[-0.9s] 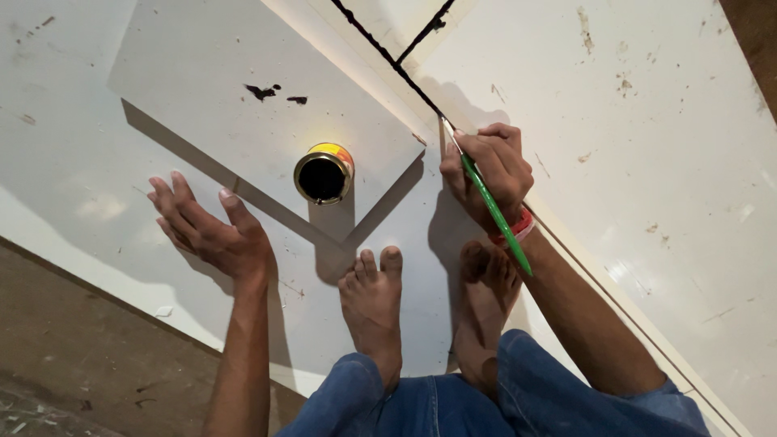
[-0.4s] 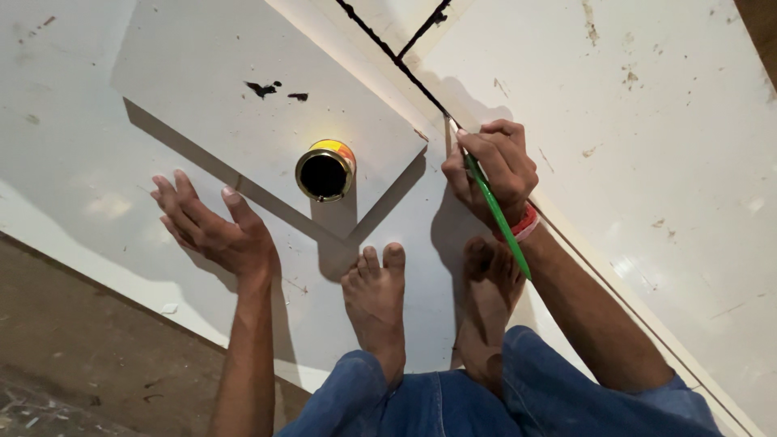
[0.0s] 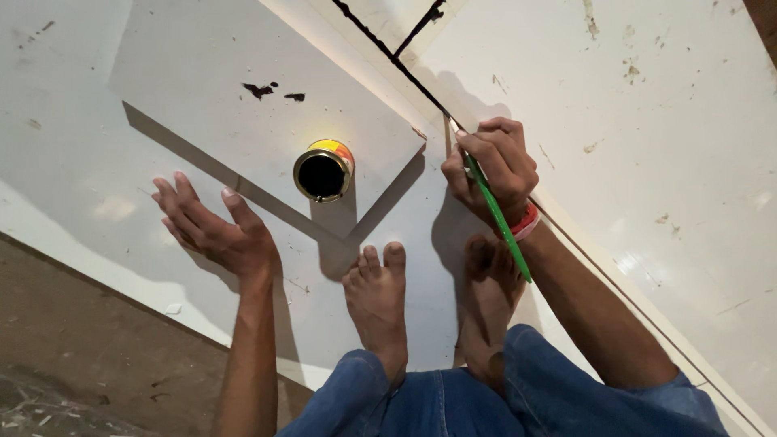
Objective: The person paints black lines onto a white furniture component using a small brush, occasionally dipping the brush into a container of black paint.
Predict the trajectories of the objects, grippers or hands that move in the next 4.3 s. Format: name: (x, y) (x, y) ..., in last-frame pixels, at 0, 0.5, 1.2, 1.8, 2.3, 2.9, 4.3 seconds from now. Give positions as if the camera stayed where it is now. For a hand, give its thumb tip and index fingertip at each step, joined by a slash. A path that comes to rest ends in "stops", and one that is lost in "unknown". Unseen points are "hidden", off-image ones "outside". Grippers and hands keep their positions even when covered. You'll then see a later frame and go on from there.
small green paintbrush: (488, 198) (489, 198) (489, 194) (505, 182) (536, 185) (543, 178) (540, 172)
left hand: (225, 190)/(179, 175) (226, 194)/(180, 179) (228, 193)/(183, 179) (226, 197)/(181, 187) (231, 217)/(184, 212) (235, 215)/(185, 213) (240, 211)/(190, 207)
right hand: (460, 146)/(460, 136) (458, 145)/(458, 139) (456, 143)/(458, 137) (471, 138)/(466, 130) (478, 149)/(470, 133) (480, 153)/(475, 139) (490, 148)/(492, 145)

